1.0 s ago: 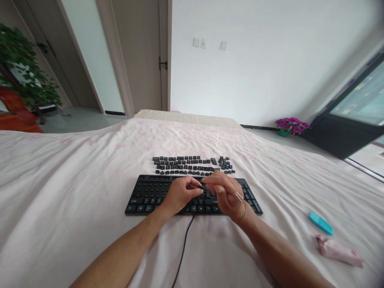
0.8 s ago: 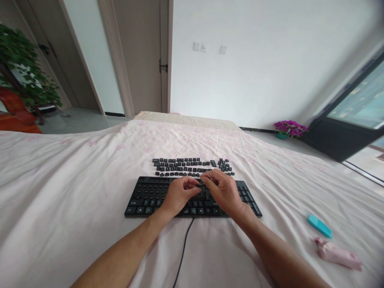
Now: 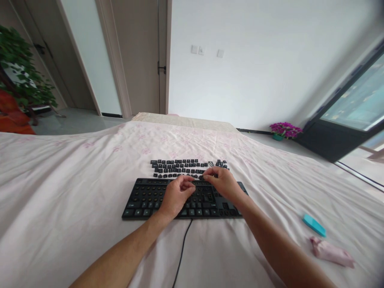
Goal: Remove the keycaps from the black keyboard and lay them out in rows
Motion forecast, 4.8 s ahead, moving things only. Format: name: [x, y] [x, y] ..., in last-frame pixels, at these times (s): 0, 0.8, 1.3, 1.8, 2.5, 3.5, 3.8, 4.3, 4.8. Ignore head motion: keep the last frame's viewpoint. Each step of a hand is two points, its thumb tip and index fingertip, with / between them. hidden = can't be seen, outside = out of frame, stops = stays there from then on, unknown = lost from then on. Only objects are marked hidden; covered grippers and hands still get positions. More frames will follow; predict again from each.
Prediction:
wire keycap puller: [211, 166] hidden hidden [217, 152] [220, 190] [216, 190] [216, 191] [215, 188] [219, 203]
black keycap: [202, 177] [202, 160] stops
left hand: [195, 187]/[195, 180] [194, 189]/[198, 186] [194, 188]/[198, 186] [195, 191]/[199, 188] [199, 201]/[203, 195] [203, 199]/[201, 203] [202, 201]/[204, 202] [208, 196]/[201, 198] [206, 196]/[201, 200]
right hand: [206, 175]/[204, 177] [205, 158]/[205, 158] [204, 159]/[202, 158] [213, 152]/[208, 160] [207, 191]/[207, 199] [204, 194]/[200, 202] [206, 191]/[204, 201] [207, 183]/[202, 197] [210, 197]/[208, 207]

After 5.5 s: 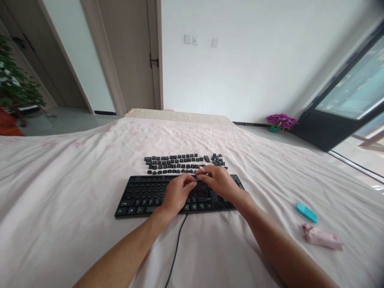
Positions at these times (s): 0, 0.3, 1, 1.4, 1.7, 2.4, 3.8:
black keycap: [196, 177] [195, 180] [202, 154] stops
right hand: [199, 175]/[196, 176] [199, 182]/[195, 182] [206, 152]/[205, 152] [204, 154]/[202, 153] [203, 154]/[203, 153] [205, 152]/[205, 152] [207, 151]/[208, 151]

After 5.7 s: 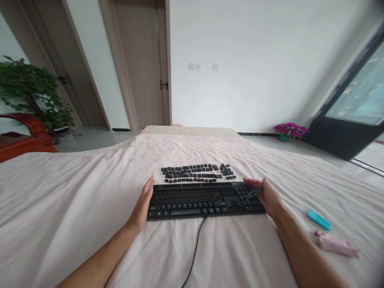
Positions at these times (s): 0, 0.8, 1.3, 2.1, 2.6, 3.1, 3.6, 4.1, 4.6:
wire keycap puller: [256, 192] [252, 191] [253, 190] [172, 186] [156, 194] [155, 191] [160, 197] [162, 188] [187, 187]
wide black keycap: hidden hidden hidden hidden hidden hidden hidden [150, 196] [147, 184]
left hand: [151, 187]/[152, 178] [154, 186]/[155, 177] [152, 186]/[155, 178] [150, 198]/[155, 192] [148, 208]/[155, 195] [155, 208]/[154, 200] [156, 201]/[155, 203] [154, 201]/[156, 190] [146, 189]/[147, 182]
right hand: [261, 178]/[247, 180] [259, 178]/[245, 181] [260, 177]/[245, 181] [171, 171]/[168, 181] [149, 188]/[154, 195] [139, 196]/[144, 201] [147, 194]/[153, 202] [164, 174]/[160, 189] [180, 178]/[181, 190]

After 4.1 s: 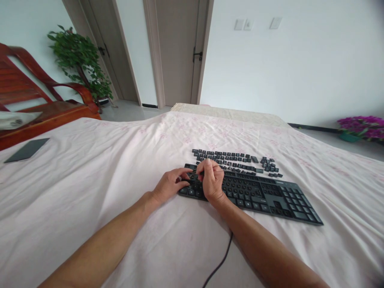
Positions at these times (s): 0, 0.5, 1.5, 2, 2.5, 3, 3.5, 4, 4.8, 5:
wire keycap puller: [203, 174] [229, 178] [245, 179] [243, 180] [242, 180] [242, 181] [240, 182] [222, 178] [204, 178] [205, 181]
wide black keycap: [185, 177] [183, 165] [177, 164] [181, 153] [196, 145] stops
left hand: [189, 183]/[192, 172] [182, 169]/[182, 162] [174, 166]/[175, 165] [178, 154]/[180, 153] [193, 145]/[195, 144] [193, 147]/[195, 147] [193, 145]/[194, 145] [188, 160]/[192, 161] [195, 186]/[193, 192] [198, 186]/[196, 189]
right hand: [208, 159]/[200, 173] [222, 166]/[221, 179] [229, 170]/[226, 182] [229, 171]/[227, 184] [229, 173]/[226, 184] [227, 173]/[227, 184] [230, 173]/[226, 184] [219, 170]/[212, 177] [187, 184]/[188, 190] [192, 179]/[191, 189]

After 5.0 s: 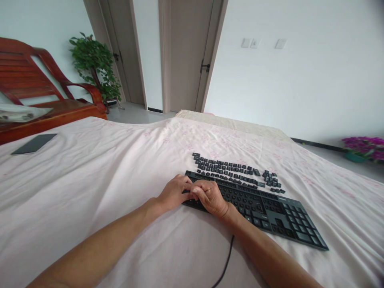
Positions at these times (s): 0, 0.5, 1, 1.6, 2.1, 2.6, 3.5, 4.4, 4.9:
wire keycap puller: [205, 190] [216, 196] [241, 193] [242, 191] [242, 190] [242, 190] [233, 191] [210, 189] [214, 200]
black keycap: hidden hidden [195, 183] [203, 154] [205, 153] [203, 158] stops
left hand: [197, 195]/[195, 198] [199, 197]/[197, 196] [196, 185]/[196, 183] [203, 154]/[204, 154] [206, 153]/[206, 153] [205, 155]/[204, 156] [203, 149]/[202, 151] [202, 199]/[196, 198] [204, 198]/[200, 198]
right hand: [192, 187]/[191, 197] [204, 187]/[199, 200] [231, 182]/[224, 194] [233, 181]/[226, 194] [232, 179]/[225, 191] [232, 179]/[225, 191] [233, 179]/[224, 186] [199, 187]/[193, 196] [204, 192]/[201, 204]

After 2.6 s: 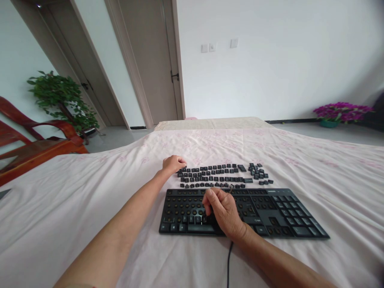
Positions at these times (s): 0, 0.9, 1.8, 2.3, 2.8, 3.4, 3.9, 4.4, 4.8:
wire keycap puller: [221, 199] [211, 203] [184, 210] [190, 222] [195, 223] [181, 197] [186, 180] [190, 165] [194, 153]
black keycap: hidden hidden hidden hidden hidden [177, 198] [188, 165] [188, 165] [181, 169]
left hand: [186, 165]/[185, 165] [179, 160]/[180, 162] [184, 220]/[179, 220] [186, 218]/[183, 219] [183, 209]/[181, 210] [178, 203]/[174, 188] [169, 195]/[168, 182] [169, 195]/[169, 182] [168, 195]/[172, 186]
right hand: [207, 189]/[205, 205] [207, 190]/[202, 199] [168, 213]/[169, 223] [175, 217]/[180, 230] [179, 216]/[170, 210] [182, 198]/[181, 200] [192, 163]/[191, 163] [190, 165]/[190, 164] [185, 151]/[185, 162]

